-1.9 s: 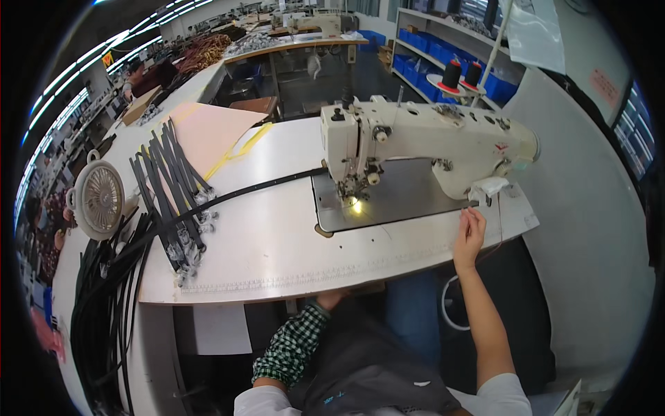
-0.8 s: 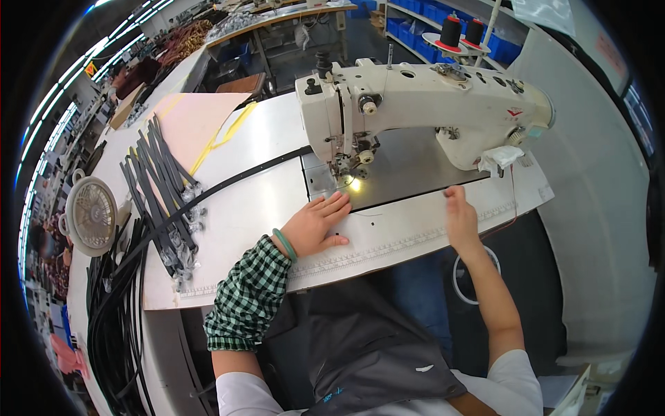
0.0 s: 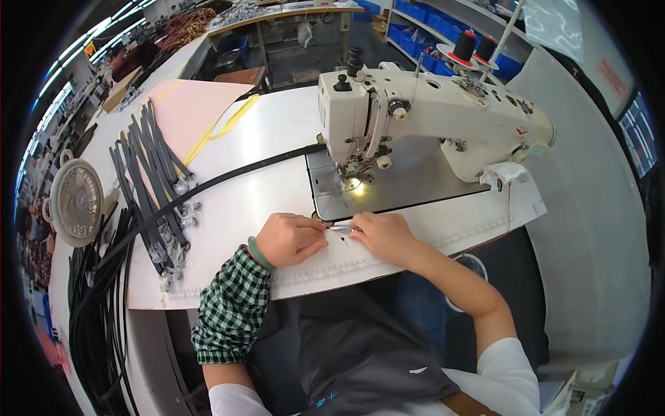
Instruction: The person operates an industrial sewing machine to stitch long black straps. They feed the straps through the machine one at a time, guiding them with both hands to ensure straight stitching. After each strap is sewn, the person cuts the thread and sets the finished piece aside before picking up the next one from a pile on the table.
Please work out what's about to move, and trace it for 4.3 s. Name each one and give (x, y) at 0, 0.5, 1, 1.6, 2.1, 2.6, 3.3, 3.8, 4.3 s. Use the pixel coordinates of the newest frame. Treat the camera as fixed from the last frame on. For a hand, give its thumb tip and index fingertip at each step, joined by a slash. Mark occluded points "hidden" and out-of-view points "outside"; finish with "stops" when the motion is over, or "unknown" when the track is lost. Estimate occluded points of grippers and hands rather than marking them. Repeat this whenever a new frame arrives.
metal thread snips on a red cord: (345, 228) (378, 220) (356, 183) stops
left hand: (320, 244)/(321, 235) (302, 198)/(305, 192) (333, 213)/(341, 196) (329, 219)/(336, 204) (329, 220)/(335, 205) unknown
right hand: (354, 238)/(357, 226) (378, 229)/(383, 220) (362, 185)/(372, 182) stops

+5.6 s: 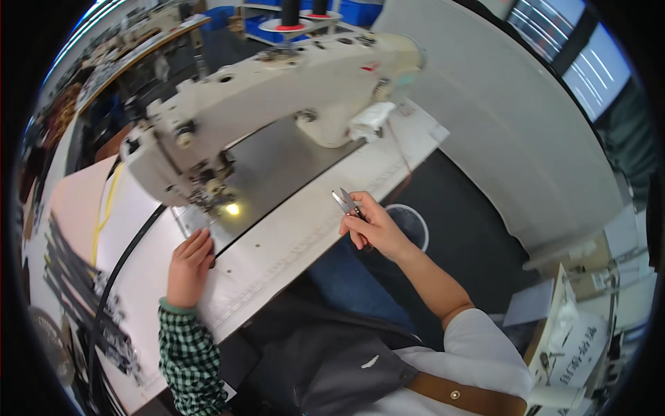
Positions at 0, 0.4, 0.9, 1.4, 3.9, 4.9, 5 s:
metal thread snips on a red cord: (349, 206) (419, 227) (440, 219) (409, 213) (294, 300) (314, 268) (316, 262)
long black strap with metal clasp: (112, 276) (112, 276) (112, 276) (112, 276) (213, 219) (219, 229) (219, 227)
left hand: (208, 259)/(209, 240) (199, 256)/(203, 238) (199, 260)/(204, 242) (171, 250)/(170, 240) (238, 255)/(218, 219) (256, 278)/(237, 237) (257, 280)/(236, 238)
right hand: (348, 217)/(344, 205) (415, 231)/(412, 208) (429, 223)/(422, 220) (397, 217)/(392, 216) (278, 306)/(272, 316) (304, 264)/(301, 247) (321, 236)/(321, 214)

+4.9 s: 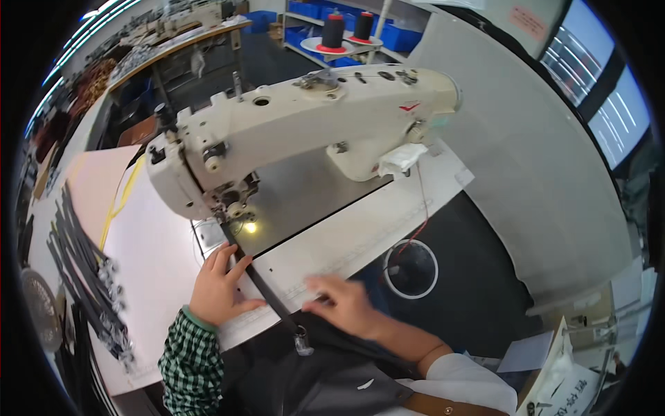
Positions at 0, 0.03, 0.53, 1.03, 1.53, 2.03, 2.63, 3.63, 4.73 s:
metal thread snips on a red cord: (323, 300) (327, 295) (379, 223) (417, 166) hidden hidden hidden hidden (290, 288)
long black strap with metal clasp: (233, 241) (233, 240) (248, 242) (252, 251) (251, 252) (255, 255) (257, 255) (249, 244) (246, 243)
left hand: (264, 299)/(252, 256) (265, 301)/(250, 257) (248, 266)/(246, 246) (239, 268)/(241, 242) (237, 262)/(237, 238) (238, 265)/(239, 236) (239, 263)/(238, 235) (232, 249)/(231, 237) (246, 264)/(232, 237)
right hand: (315, 295)/(314, 277) (335, 270)/(338, 249) (422, 155)/(418, 151) (420, 158)/(418, 136) (466, 80)/(470, 88) (471, 94)/(468, 101) (471, 93)/(469, 99) (466, 113)/(461, 112) (284, 280)/(270, 280)

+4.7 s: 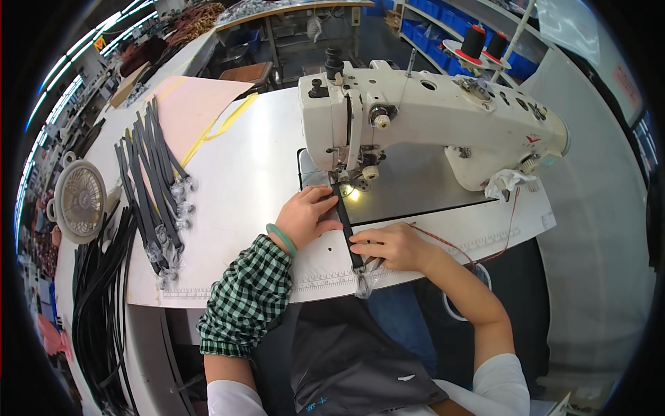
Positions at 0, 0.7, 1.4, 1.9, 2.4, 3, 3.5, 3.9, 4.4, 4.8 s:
metal thread snips on a red cord: (374, 263) (373, 249) (363, 221) hidden hidden hidden hidden hidden hidden hidden
long black strap with metal clasp: (341, 208) (340, 206) (334, 194) (342, 185) (331, 187) (335, 186) (333, 184) (337, 184) (332, 185) (330, 185)
left hand: (338, 227)/(334, 198) (334, 216)/(335, 199) (329, 205)/(335, 194) (338, 202)/(341, 194) (334, 203)/(335, 196) stops
right hand: (371, 255)/(360, 250) (372, 240)/(358, 238) (368, 214)/(355, 206) (580, 132)/(582, 133) (567, 149)/(560, 148) (570, 138)/(565, 145) (570, 143)/(566, 147) (570, 122)/(571, 126) (568, 131)/(564, 141) (568, 134)/(564, 137)

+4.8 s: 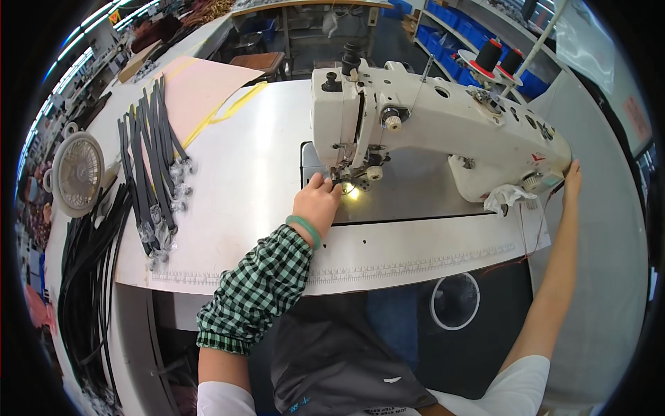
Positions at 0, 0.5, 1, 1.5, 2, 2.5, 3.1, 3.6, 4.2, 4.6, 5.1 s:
long black strap with metal clasp: (336, 180) (344, 176) (338, 177) (340, 179) (341, 177) (336, 176) (310, 108) (310, 108) (310, 108) (310, 108) hidden
short black strap with metal clasp: hidden hidden hidden hidden hidden hidden hidden (184, 211) (304, 260) (331, 245) (333, 240)
left hand: (332, 198)/(336, 190) (335, 197)/(341, 186) (334, 195)/(337, 189) (336, 198)/(337, 192) (337, 194)/(338, 190) (331, 192)/(332, 187) (277, 176)/(282, 160) (228, 251)/(227, 245) (267, 186)/(265, 183) (316, 209)/(322, 181) (324, 209)/(336, 192)
right hand: (575, 159)/(571, 161) (577, 164)/(571, 169) (574, 168)/(568, 170) (571, 175)/(563, 173) (575, 171)/(568, 171) (573, 167)/(567, 169) (571, 177)/(568, 176) (428, 259)/(426, 258) (336, 332)/(336, 335) (334, 327)/(335, 321) (574, 174)/(571, 171)

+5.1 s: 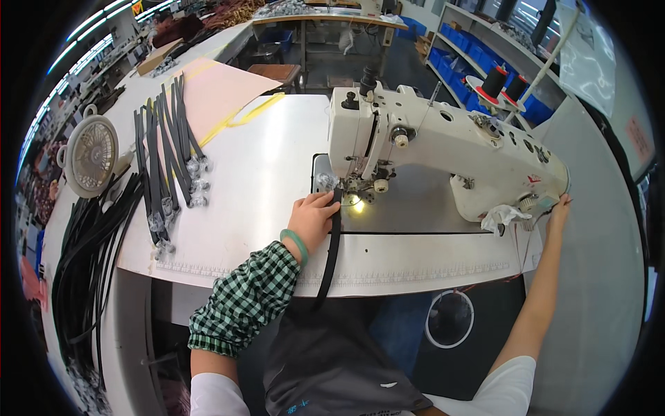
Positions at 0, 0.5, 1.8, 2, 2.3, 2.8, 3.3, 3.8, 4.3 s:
right hand: (569, 196)/(566, 193) (563, 158)/(564, 165) (571, 188)/(565, 189) (573, 179)/(569, 185) (571, 202)/(566, 200) (569, 169)/(568, 172) (569, 173)/(565, 174) (566, 161)/(568, 161) (569, 165)/(569, 171)

